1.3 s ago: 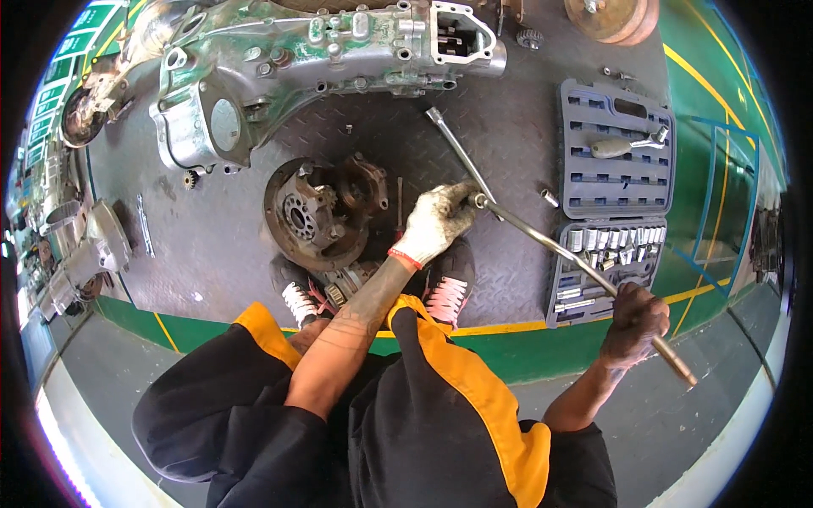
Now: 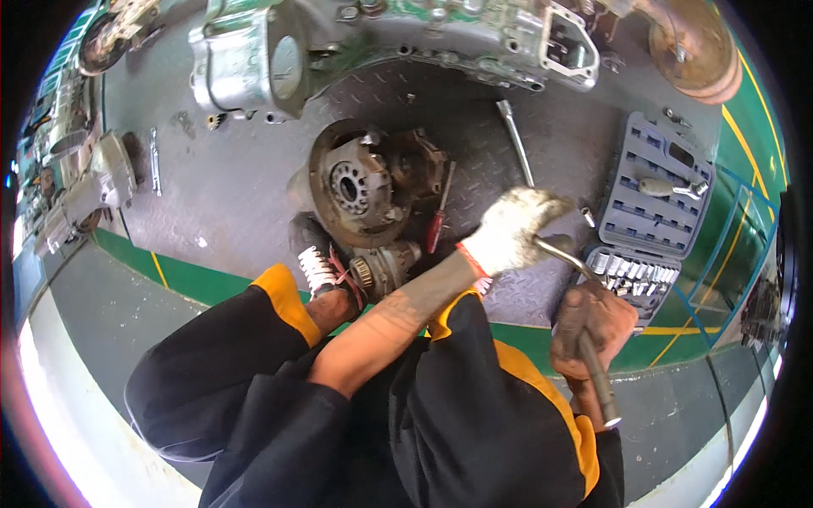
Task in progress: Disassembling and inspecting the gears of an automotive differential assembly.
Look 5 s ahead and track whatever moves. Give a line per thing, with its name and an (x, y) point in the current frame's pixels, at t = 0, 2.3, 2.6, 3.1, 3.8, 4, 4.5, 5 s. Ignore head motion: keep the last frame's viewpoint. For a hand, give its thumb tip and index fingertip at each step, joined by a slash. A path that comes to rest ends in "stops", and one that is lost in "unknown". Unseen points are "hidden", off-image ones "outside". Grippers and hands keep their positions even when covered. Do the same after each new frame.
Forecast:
steel speed handle wrench with socket: (582, 273) (585, 152) (597, 150) (588, 208) (598, 214) (613, 187) (564, 157) (587, 208)
left hand: (561, 247)/(567, 210) (652, 162)/(638, 143) (678, 167)/(657, 135) (655, 255)/(646, 251) (695, 271)/(687, 265) (725, 203)/(721, 189) (604, 103)/(597, 91) (687, 178)/(680, 170)
right hand: (555, 297)/(564, 302) (768, 198)/(766, 230) (763, 200)/(761, 228) (775, 175)/(777, 207) (761, 174)/(761, 208) (769, 214)/(763, 247) (735, 177)/(734, 210) (764, 275)/(748, 306)

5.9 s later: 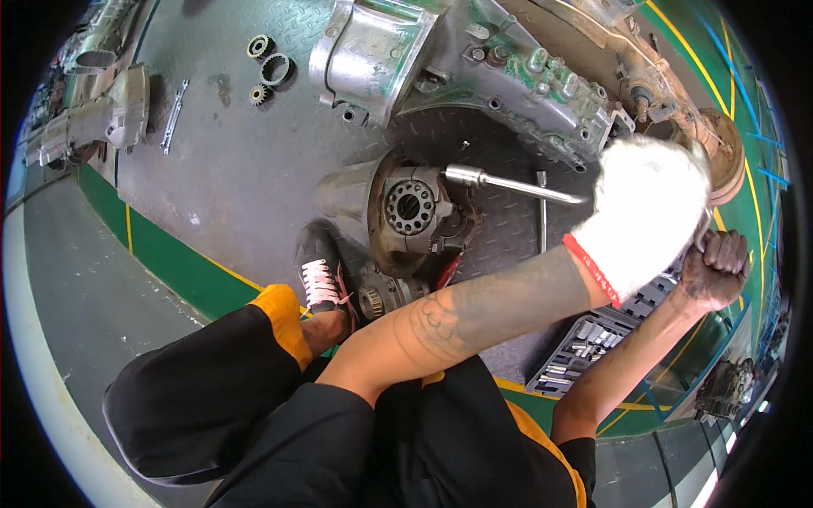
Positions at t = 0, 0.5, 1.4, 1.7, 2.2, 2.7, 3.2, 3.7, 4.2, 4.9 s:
steel speed handle wrench with socket: (592, 199) (588, 216) (587, 226) (611, 203) (602, 181) (604, 204) (589, 157) (589, 201) (582, 162) (566, 239)
rusty differential carrier housing: (401, 210) (401, 210) (401, 210) (401, 210) (401, 210) (401, 210) (401, 210) (401, 210) (401, 210) (439, 230)
left hand: (684, 209)/(679, 192) (631, 262)/(628, 252) (646, 298)/(638, 286) (693, 272)/(692, 243) (670, 185)/(665, 184) (674, 275)/(684, 229) (666, 185)/(661, 169) (655, 254)/(658, 227) (486, 162)/(502, 98) (441, 242)/(448, 175)
right hand: (745, 250)/(734, 272) (735, 224)/(731, 246) (709, 238)/(708, 260) (699, 263)/(698, 282) (708, 280)/(706, 306) (707, 273)/(703, 292) (701, 256)/(700, 278) (713, 233)/(709, 256) (736, 192)/(726, 219) (739, 207)/(732, 237)

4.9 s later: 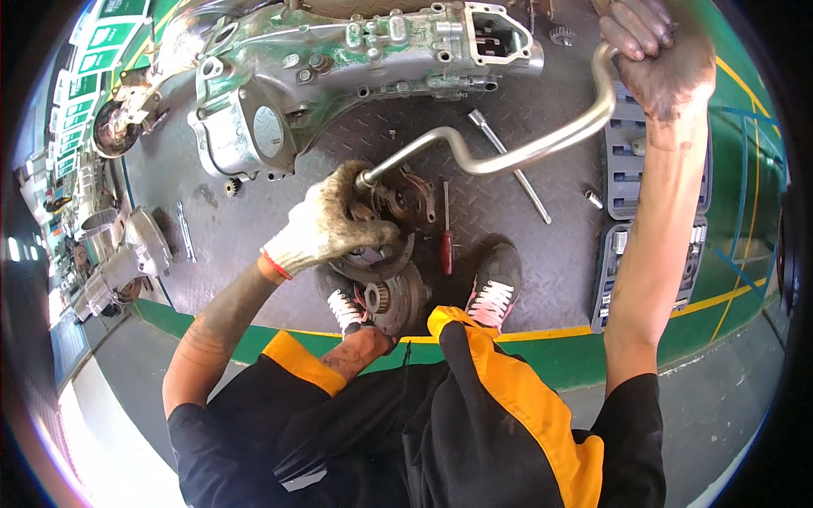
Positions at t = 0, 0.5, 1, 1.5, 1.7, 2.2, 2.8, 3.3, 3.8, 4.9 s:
steel speed handle wrench with socket: (489, 164) (521, 164) (517, 157) (510, 156) (483, 101) (486, 121) (511, 165) (503, 171) (483, 135) (513, 159)
rusty differential carrier housing: (375, 222) (339, 225) stops
left hand: (386, 231)/(369, 171) (541, 165)/(535, 125) (585, 191)/(580, 173) (621, 177)/(611, 157) (569, 50)/(554, 34) (565, 81)/(556, 71) (620, 197)/(609, 173) (577, 189)/(572, 175) (576, 142)/(568, 132) (598, 166)/(587, 150)
right hand: outside/(675, 29) (658, 16)/(680, 44) (691, 44)/(700, 77) (703, 66)/(689, 77) (718, 91)/(712, 127) (730, 86)/(726, 138) (721, 92)/(688, 83) (670, 52)/(673, 87) (686, 42)/(701, 89) (655, 31)/(659, 70)

